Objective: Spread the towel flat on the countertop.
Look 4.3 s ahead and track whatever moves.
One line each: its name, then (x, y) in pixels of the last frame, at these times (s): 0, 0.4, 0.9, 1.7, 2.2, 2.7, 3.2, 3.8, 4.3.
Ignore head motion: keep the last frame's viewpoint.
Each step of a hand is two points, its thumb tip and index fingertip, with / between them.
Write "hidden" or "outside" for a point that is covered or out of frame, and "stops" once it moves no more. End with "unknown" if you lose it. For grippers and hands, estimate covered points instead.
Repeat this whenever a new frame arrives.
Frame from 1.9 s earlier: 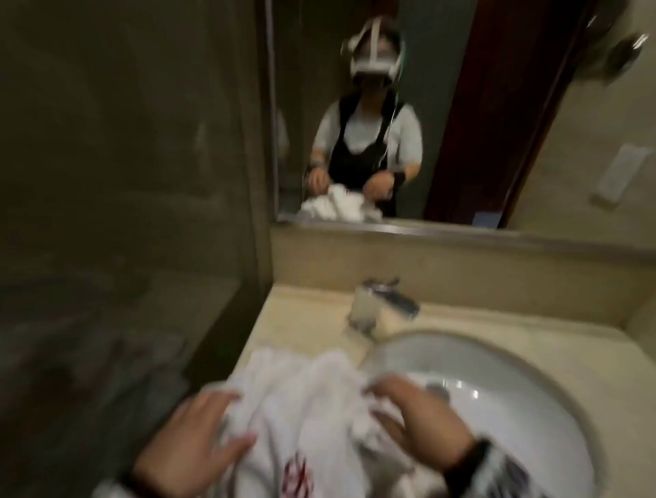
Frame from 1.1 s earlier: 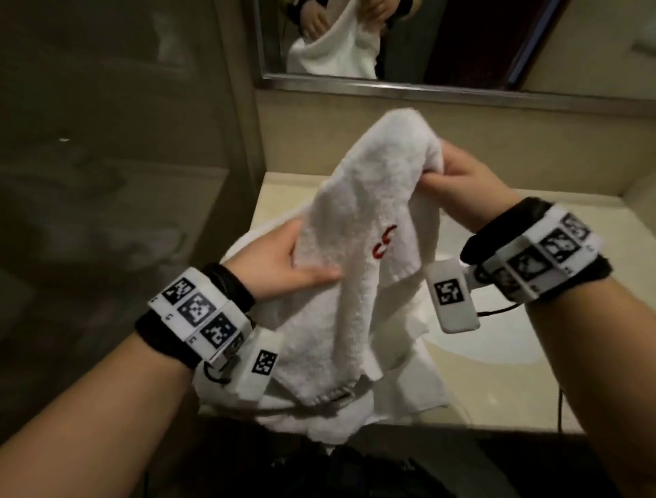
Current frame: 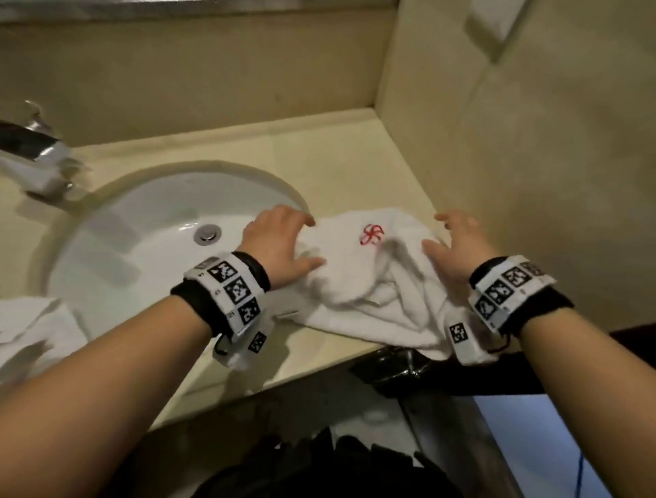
white towel with red flower logo: (371, 279) (373, 283) (386, 277) (323, 169) (319, 196) (330, 206) (345, 231) (352, 251) (343, 251)
left hand: (322, 258)/(311, 223) (327, 269)/(329, 262) (313, 257)/(319, 253) (188, 82)/(189, 90) (210, 132)/(200, 135) (298, 320)/(304, 289) (336, 288)/(329, 286) (326, 377)/(323, 332) (339, 300)/(323, 279)
right hand: (422, 242)/(435, 220) (430, 254)/(435, 268) (479, 205)/(464, 214) (396, 32)/(399, 41) (358, 114)/(362, 96) (343, 323)/(336, 299) (435, 254)/(428, 247) (385, 366)/(393, 322) (400, 291)/(400, 277)

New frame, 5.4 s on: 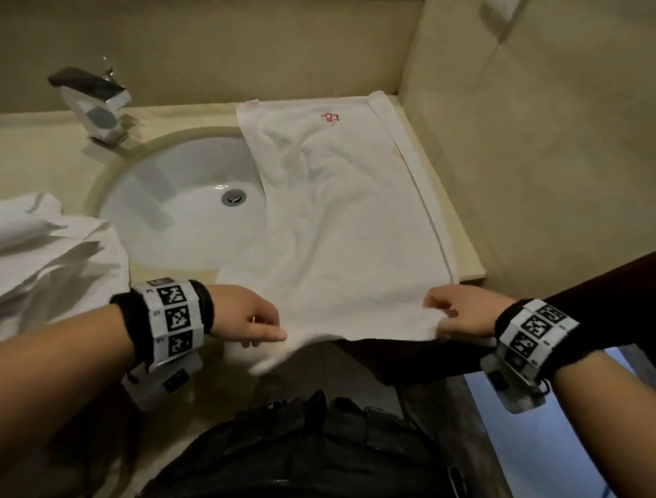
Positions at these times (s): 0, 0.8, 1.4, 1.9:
white towel with red flower logo: (343, 231) (340, 226) (325, 216) (323, 202)
left hand: (284, 336)/(269, 340) (247, 260)/(245, 246) (254, 151)/(241, 158) (231, 134)/(235, 139)
right hand: (432, 327)/(428, 316) (461, 250)/(458, 246) (370, 155)/(370, 147) (399, 134)/(403, 138)

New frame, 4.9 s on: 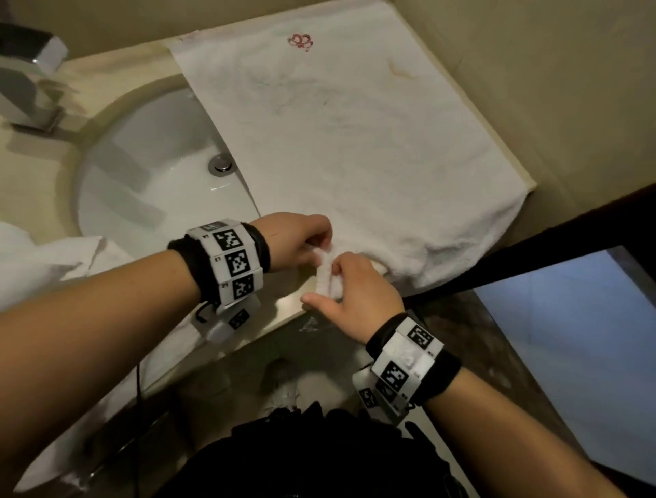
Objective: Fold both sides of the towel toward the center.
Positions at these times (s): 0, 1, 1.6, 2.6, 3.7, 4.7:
white towel with red flower logo: (359, 154) (357, 156) (432, 150) (373, 113) (386, 130) (372, 107)
left hand: (322, 257)/(325, 243) (314, 241)/(314, 238) (448, 136)/(443, 133) (270, 79)/(285, 76) (298, 38)/(285, 42) (283, 20)/(277, 21)
right hand: (302, 292)/(331, 268) (434, 295)/(438, 317) (567, 256)/(553, 269) (395, 110)/(391, 112) (410, 57)/(418, 61) (380, 19)/(389, 28)

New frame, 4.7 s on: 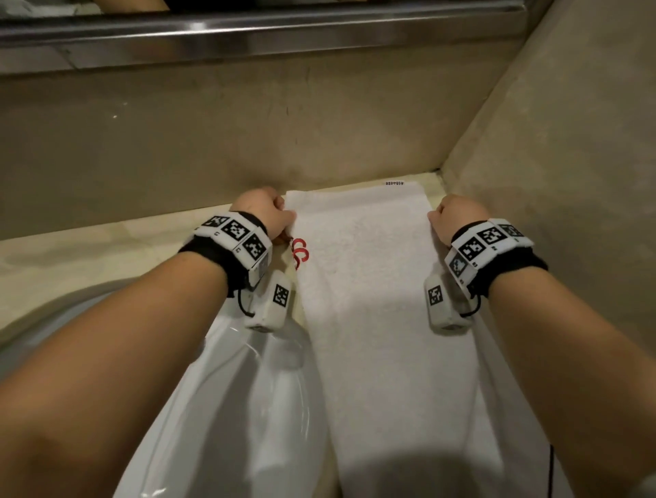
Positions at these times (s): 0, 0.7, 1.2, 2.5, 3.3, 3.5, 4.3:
white towel with red flower logo: (390, 339) (392, 347) (399, 376) (419, 432) (433, 456) (408, 469) outside
left hand: (293, 212)/(284, 211) (311, 240)/(290, 239) (321, 284)/(303, 280) (354, 356)/(344, 363) (381, 442)/(372, 438) (347, 432)/(345, 432) outside
right hand: (429, 212)/(441, 220) (442, 249)/(455, 258) (456, 317)/(480, 334) (511, 391)/(494, 372) (540, 455)/(522, 429) (483, 485)/(483, 477) outside

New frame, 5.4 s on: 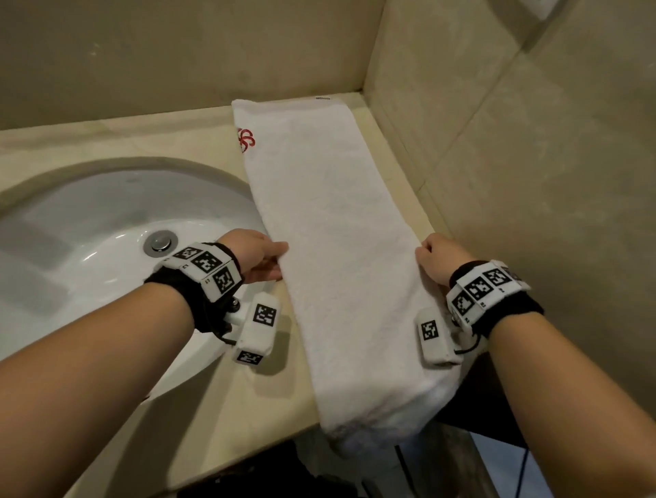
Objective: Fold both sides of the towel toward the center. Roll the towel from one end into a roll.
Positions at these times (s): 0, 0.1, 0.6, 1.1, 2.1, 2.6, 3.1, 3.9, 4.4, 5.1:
white towel with red flower logo: (346, 267) (344, 260) (350, 265) (339, 279) (342, 288) (348, 295) (334, 256) (332, 241) (321, 198) (321, 184)
left hand: (287, 247)/(280, 250) (289, 247)/(280, 250) (298, 261)/(290, 265) (286, 361)/(277, 368) (311, 390)/(300, 401) (312, 400)/(296, 422) (236, 202)/(234, 213) (249, 150)/(244, 150) (228, 63)/(226, 63) (236, 58)/(238, 50)
right hand: (419, 246)/(424, 254) (400, 233)/(416, 237) (406, 235)/(416, 243) (422, 307)/(425, 313) (438, 359)/(446, 359) (448, 350)/(458, 341) (386, 192)/(388, 195) (361, 142)/(364, 146) (357, 68)/(353, 66) (345, 48)/(342, 42)

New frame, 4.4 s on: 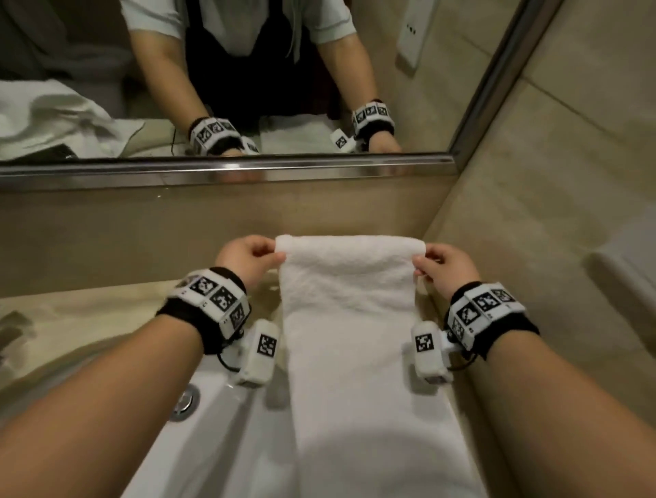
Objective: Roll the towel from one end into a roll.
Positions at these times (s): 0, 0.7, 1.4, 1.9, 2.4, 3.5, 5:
white towel with red flower logo: (364, 380) (364, 360) (365, 367) (371, 380) (371, 380) (364, 376) (360, 361)
left hand: (285, 252)/(283, 249) (293, 251)/(296, 248) (286, 245)/(286, 238) (280, 286)/(267, 273) outside outside outside
right hand: (414, 255)/(411, 253) (403, 235)/(401, 233) (406, 239)/(403, 237) (424, 254)/(423, 246) outside outside outside

